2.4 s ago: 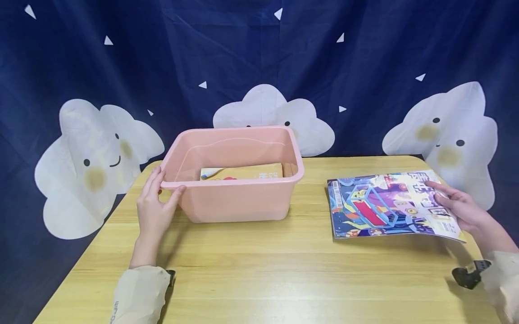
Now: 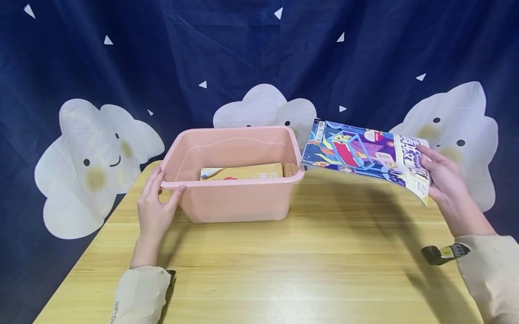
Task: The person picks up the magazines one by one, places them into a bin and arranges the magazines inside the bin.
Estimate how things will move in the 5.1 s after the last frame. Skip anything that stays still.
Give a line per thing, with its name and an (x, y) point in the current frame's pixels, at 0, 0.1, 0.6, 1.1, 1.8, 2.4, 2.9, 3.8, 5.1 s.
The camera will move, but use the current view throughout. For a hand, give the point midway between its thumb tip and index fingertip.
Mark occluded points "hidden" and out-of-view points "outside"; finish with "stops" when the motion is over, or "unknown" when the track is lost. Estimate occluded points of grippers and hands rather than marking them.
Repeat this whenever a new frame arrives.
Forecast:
colorful blue and purple magazine: (367, 154) (366, 154) (363, 152) (340, 156) (313, 156) (299, 152) (278, 149) (262, 162) (259, 181)
left hand: (171, 179) (175, 181) (195, 184) stops
right hand: (421, 148) (421, 148) (418, 148) (392, 143) (364, 141) (346, 133) (323, 128) (295, 136) (282, 150)

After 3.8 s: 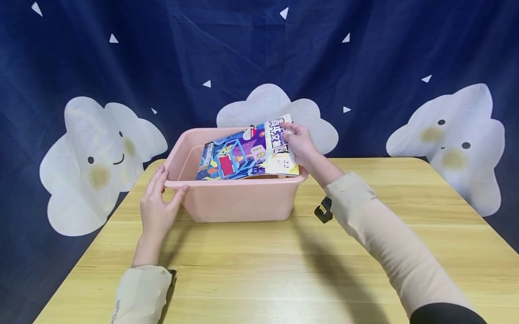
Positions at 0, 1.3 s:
colorful blue and purple magazine: (247, 154) (243, 174)
right hand: (282, 127) (268, 142)

